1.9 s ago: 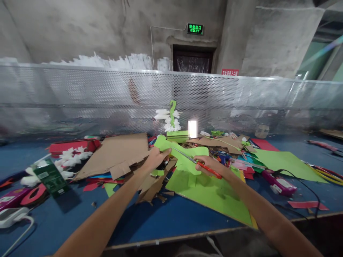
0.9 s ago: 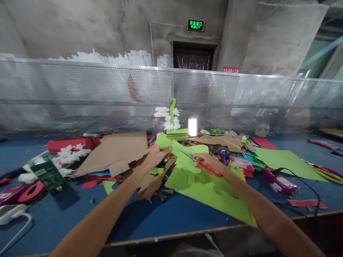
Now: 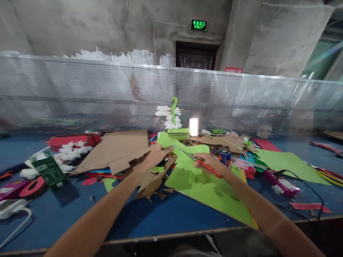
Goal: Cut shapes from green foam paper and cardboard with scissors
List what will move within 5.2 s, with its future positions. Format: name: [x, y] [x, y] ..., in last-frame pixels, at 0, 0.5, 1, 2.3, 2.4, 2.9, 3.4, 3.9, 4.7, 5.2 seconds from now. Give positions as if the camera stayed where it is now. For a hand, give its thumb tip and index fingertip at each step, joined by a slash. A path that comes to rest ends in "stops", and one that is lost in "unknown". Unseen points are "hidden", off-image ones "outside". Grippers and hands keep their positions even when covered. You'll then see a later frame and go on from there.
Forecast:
left hand: [175, 147]/[173, 149] [172, 144]/[168, 145] [172, 144]/[170, 143] [173, 146]/[172, 144] [173, 147]/[173, 144] [171, 143]/[170, 142] [172, 145]/[170, 143] [172, 145]/[171, 143] [174, 146]/[173, 143] [174, 146]/[174, 142]

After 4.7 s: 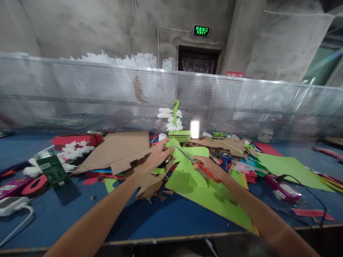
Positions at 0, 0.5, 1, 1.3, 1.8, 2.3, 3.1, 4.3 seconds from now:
red and yellow scissors: [196, 163] [196, 163] [195, 163] [195, 163] [195, 163] [213, 151] [224, 162] [230, 163]
green foam paper shape: [180, 154] [180, 154] [181, 155] [181, 156] [181, 155] [175, 160] [168, 136] hidden
wide curled green foam scrap: hidden hidden hidden hidden hidden hidden [194, 157] [224, 131]
left hand: [175, 148]/[174, 144] [175, 148]/[175, 144] [177, 149]/[176, 143] [178, 150]/[177, 142] [178, 150]/[176, 141] [168, 144]/[166, 139] [156, 136]/[152, 135] unknown
right hand: [190, 166]/[192, 167] [189, 165]/[195, 167] [188, 166]/[194, 167] [189, 166]/[194, 167] [189, 166]/[194, 167] [203, 148]/[202, 149] [223, 161]/[223, 157] [232, 123]/[232, 119]

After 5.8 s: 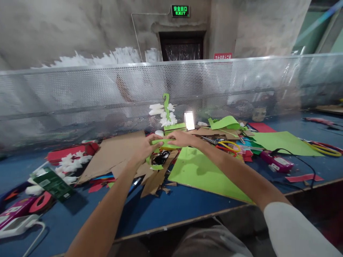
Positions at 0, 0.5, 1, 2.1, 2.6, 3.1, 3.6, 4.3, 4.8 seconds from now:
green foam paper shape: [157, 153] [153, 165] [157, 144] [189, 149] [184, 150] [187, 140] [187, 140] [176, 142] [185, 158]
narrow jagged green foam scrap: [167, 142] [214, 117] [227, 126] stops
paddle-shaped cardboard piece: [125, 166] [125, 166] [125, 166] [153, 142] [167, 153] [166, 155] [169, 156] [190, 166] [193, 171]
left hand: [164, 141]/[161, 139] [156, 152]/[153, 148] [156, 138]/[155, 137] [158, 144]/[155, 140] [177, 151]/[178, 141] [165, 140]/[171, 142] [172, 150]/[173, 144] [164, 150]/[159, 153] [170, 146]/[169, 150]
right hand: [167, 143]/[167, 144] [212, 115]/[214, 113] [202, 123]/[201, 118] [201, 137]/[201, 137] [194, 138]/[196, 136] [201, 132]/[202, 128] [201, 132]/[203, 129] [201, 135]/[203, 134] [200, 134]/[198, 133]

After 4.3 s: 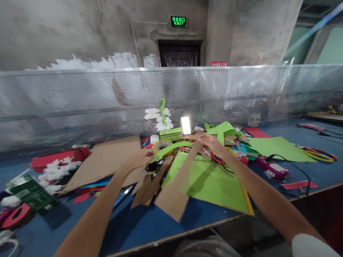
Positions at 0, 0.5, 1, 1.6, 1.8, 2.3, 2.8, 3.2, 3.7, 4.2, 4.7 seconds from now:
red and yellow scissors: [217, 156] [217, 156] [217, 156] [217, 156] [217, 156] [217, 156] [217, 156] [218, 154] [215, 151] [220, 145] [220, 141]
green foam paper shape: [170, 148] [179, 165] stops
paddle-shaped cardboard piece: [184, 173] [187, 179] [181, 187] [173, 150] [177, 145] [183, 144] [175, 140] [159, 131] [166, 138] stops
left hand: [159, 156]/[153, 159] [164, 152]/[164, 155] [178, 152]/[176, 156] [156, 142]/[151, 142] [148, 140]/[144, 140] [155, 142]/[153, 141] [148, 143]/[146, 144] [138, 142]/[137, 142] [140, 144]/[139, 144] stops
right hand: [197, 140]/[199, 140] [195, 140]/[194, 138] [185, 144]/[186, 143] [189, 151]/[188, 149] [195, 143]/[193, 144] [200, 138]/[197, 138] [207, 139]/[204, 137] [216, 155]/[214, 148] [210, 148]/[211, 144] [204, 139]/[204, 141] [204, 132]/[200, 142]

